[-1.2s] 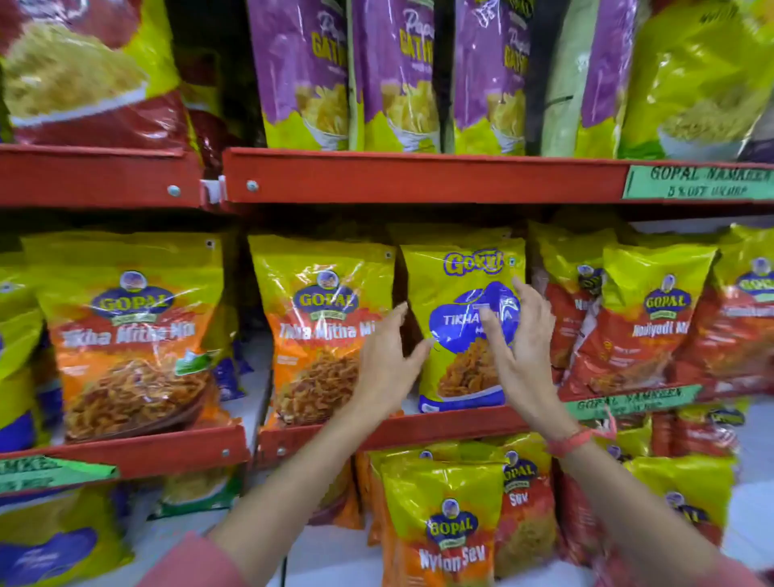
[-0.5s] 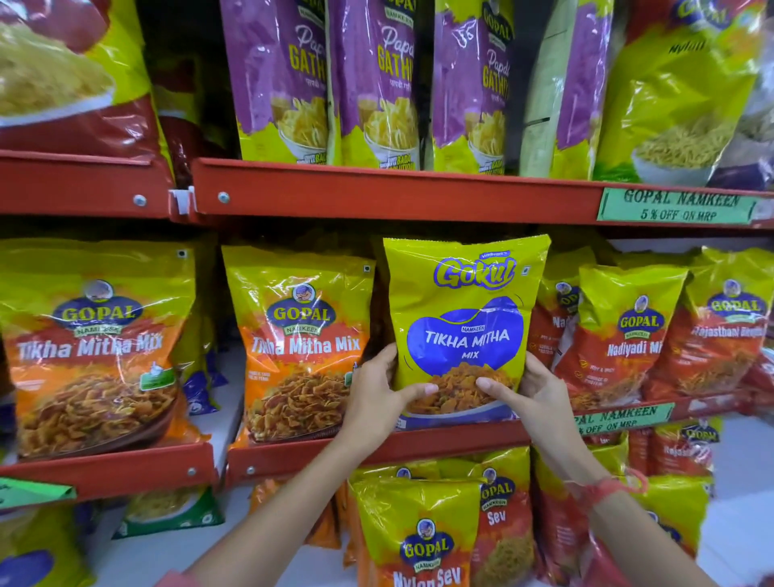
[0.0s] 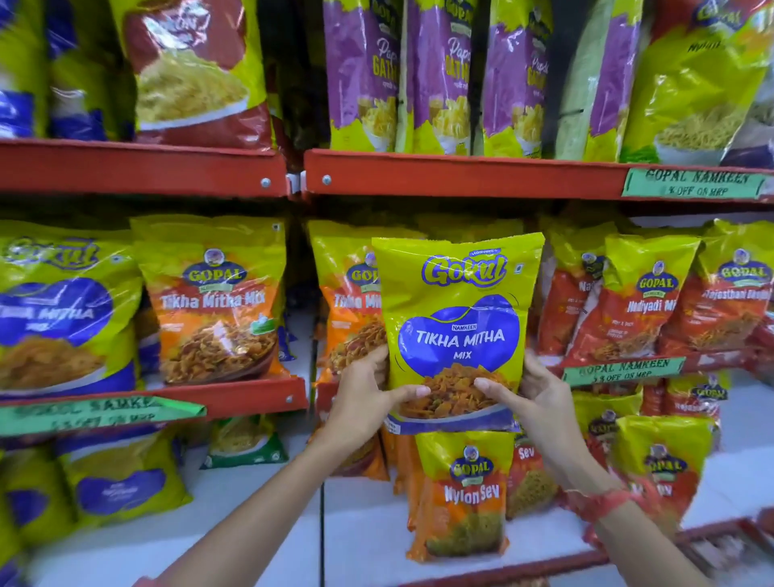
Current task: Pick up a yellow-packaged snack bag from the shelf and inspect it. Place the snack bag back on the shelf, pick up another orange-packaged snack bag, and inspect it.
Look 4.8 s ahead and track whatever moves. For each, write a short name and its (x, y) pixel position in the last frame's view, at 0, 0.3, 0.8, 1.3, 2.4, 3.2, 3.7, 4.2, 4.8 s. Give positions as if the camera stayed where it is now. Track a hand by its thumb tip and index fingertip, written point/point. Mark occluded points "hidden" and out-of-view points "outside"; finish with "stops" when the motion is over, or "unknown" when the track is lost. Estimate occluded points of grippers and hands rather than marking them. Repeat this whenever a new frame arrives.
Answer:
yellow and blue Gokul Tikha Mitha Mix bag: (457, 334) (373, 442) (305, 533) (298, 493) stops
orange and yellow Gopal Tikha Mitha Mix bag: (214, 301) (214, 301) (214, 301) (214, 301) (225, 287) (426, 280) (499, 292) (496, 293) (477, 295)
left hand: (430, 392)/(418, 348) (341, 509)/(337, 467) (257, 528)/(262, 552) (240, 482)/(261, 514) (191, 363)/(163, 318) (382, 360)/(359, 318) (491, 337)/(460, 314) (467, 345)/(449, 327) (329, 437)/(332, 428)
right hand: (480, 388)/(486, 356) (398, 491)/(407, 463) (341, 520)/(339, 535) (311, 470)/(316, 475) (235, 356)/(259, 317) (455, 358)/(459, 317) (527, 345)/(528, 315) (505, 339)/(541, 309) (376, 438)/(380, 414)

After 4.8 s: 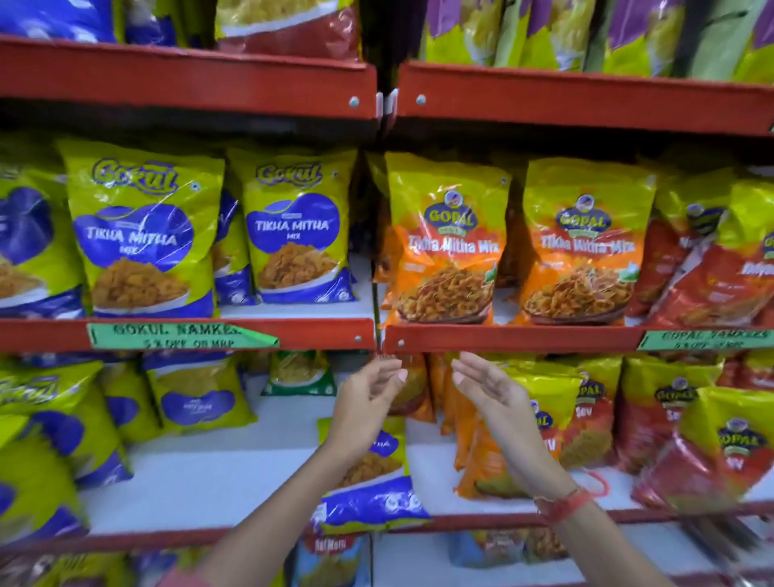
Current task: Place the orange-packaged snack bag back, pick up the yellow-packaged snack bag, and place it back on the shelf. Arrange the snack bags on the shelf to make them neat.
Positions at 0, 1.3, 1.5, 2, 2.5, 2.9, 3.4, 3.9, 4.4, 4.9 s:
yellow and blue Gokul Tikha Mitha Mix bag: (368, 473) (356, 467) (344, 447) (296, 236) (295, 233) (297, 236) (291, 231) (294, 234) (304, 236) (304, 236)
left hand: (406, 374)/(406, 366) (336, 523)/(326, 490) (324, 518)/(310, 473) (271, 328)/(259, 279) (284, 292)/(265, 254) (260, 179)/(244, 176) (241, 177)/(222, 153) (285, 233)/(267, 193) (454, 210)/(452, 178) (543, 176)/(539, 170)
right hand: (454, 380)/(455, 357) (384, 516)/(393, 479) (378, 511)/(389, 465) (338, 324)/(358, 271) (325, 295)/(337, 259) (354, 174)/(367, 164) (332, 182)/(355, 155) (296, 244)/(318, 205) (520, 228)/(530, 187) (654, 188)/(645, 189)

